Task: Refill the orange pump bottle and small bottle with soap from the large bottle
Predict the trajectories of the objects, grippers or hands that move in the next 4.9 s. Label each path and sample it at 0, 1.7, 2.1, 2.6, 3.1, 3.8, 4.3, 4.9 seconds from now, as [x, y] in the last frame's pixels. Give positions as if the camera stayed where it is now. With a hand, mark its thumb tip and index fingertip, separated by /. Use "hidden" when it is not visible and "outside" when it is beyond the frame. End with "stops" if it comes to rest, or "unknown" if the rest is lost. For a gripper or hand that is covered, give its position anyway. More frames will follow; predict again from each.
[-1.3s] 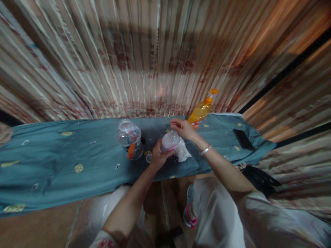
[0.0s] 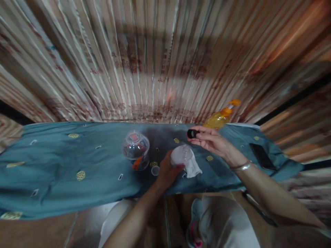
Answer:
black bottle cap: [192, 134] [187, 149] stops
right hand: [192, 136]/[187, 131] [187, 156]/[182, 149] [185, 156]/[181, 147] [185, 154]/[180, 148] [182, 153]/[183, 147] [182, 152]/[182, 146] [182, 154]/[179, 143] [182, 154]/[183, 146]

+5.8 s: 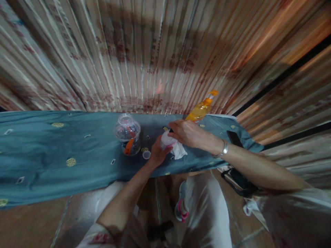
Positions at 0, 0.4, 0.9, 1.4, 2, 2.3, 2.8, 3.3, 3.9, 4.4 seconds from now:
small white bottle with pink label: [167, 141] [167, 140] [169, 138] [191, 140] [205, 128] [206, 127] [203, 126] [202, 128] [199, 132] [199, 132]
black bottle cap: [172, 131] [174, 131] [172, 129] [199, 129] [211, 117] stops
left hand: [172, 146]/[166, 137] [172, 146]/[166, 137] [171, 147]/[163, 134] [181, 151]/[171, 132] [203, 145]/[195, 131] [203, 145]/[196, 131] [203, 143]/[196, 128] [186, 156]/[183, 140] [137, 160]/[132, 155] [141, 138]/[108, 127]
right hand: [169, 135]/[171, 131] [169, 138]/[169, 120] [163, 144]/[169, 129] [181, 143]/[188, 131] [198, 127]/[204, 120] [198, 127]/[202, 120] [197, 123]/[202, 118] [197, 126]/[209, 118] [176, 154]/[179, 144] [143, 158]/[143, 151]

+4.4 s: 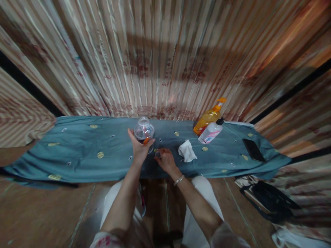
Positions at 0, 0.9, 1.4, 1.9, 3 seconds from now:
large clear plastic bottle: [144, 132] [159, 134] [161, 136] stops
white bottle cap: [158, 155] [169, 123] [160, 124] [161, 124] [166, 124]
left hand: [154, 138]/[130, 128] [164, 145]/[154, 132] [166, 146]/[155, 133] stops
right hand: [155, 158]/[156, 151] [168, 130]/[162, 117] [163, 127]/[158, 124] [159, 130]/[161, 121] [180, 142]/[185, 132]

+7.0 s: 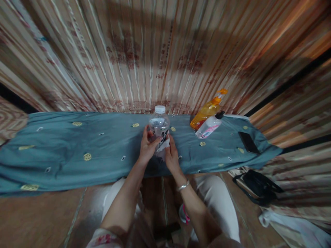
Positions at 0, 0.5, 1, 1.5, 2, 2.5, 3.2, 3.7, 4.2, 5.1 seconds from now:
large clear plastic bottle: [159, 129] [160, 131] [160, 132] [157, 131] [157, 130] [154, 130] [151, 131] [137, 131] [132, 130] [134, 128]
white bottle cap: [160, 110] [158, 116] [161, 117] [157, 115] [155, 112] [150, 112] [130, 111] [120, 110] [110, 110] [117, 107]
white tissue: [163, 147] [169, 140] [169, 141] [162, 154] [166, 137] [166, 139] [162, 159] [195, 143] [157, 143] [160, 154]
left hand: [161, 137]/[151, 126] [165, 142]/[154, 132] [164, 142]/[155, 132] [164, 141]/[154, 135] [160, 138]/[153, 129] [161, 138]/[153, 130] [148, 131]/[144, 126] [141, 133]/[131, 130] [134, 131]/[122, 125] [138, 129]/[128, 125]
right hand: [167, 146]/[168, 134] [171, 127]/[163, 128] [172, 135]/[168, 126] [166, 152]/[166, 143] [166, 142]/[168, 127] [168, 141]/[168, 127] [165, 152]/[159, 155] [194, 145]/[192, 141] [158, 150]/[151, 145] [164, 160]/[155, 156]

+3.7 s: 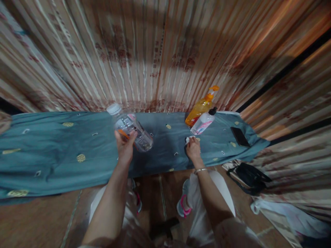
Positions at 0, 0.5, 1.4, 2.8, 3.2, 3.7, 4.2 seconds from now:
large clear plastic bottle: [132, 130] [127, 129] [129, 127] [138, 125] [141, 125] [140, 126] [140, 128]
white bottle cap: [114, 109] [103, 109] [110, 106] [134, 107] [137, 109] [133, 112] [135, 112]
white tissue: [190, 140] [153, 142] [157, 152] [171, 141] [175, 143] stops
left hand: [136, 132]/[126, 129] [129, 130]/[117, 125] [133, 128]/[123, 124] [148, 128]/[131, 118] [150, 131]/[135, 121] [149, 134]/[136, 126] [148, 138]/[128, 124]
right hand: [190, 142]/[187, 138] [154, 148]/[147, 144] [161, 158]/[152, 154] [174, 151]/[172, 139] [215, 145]/[211, 145] [234, 141]/[243, 141] [233, 143]/[237, 146]

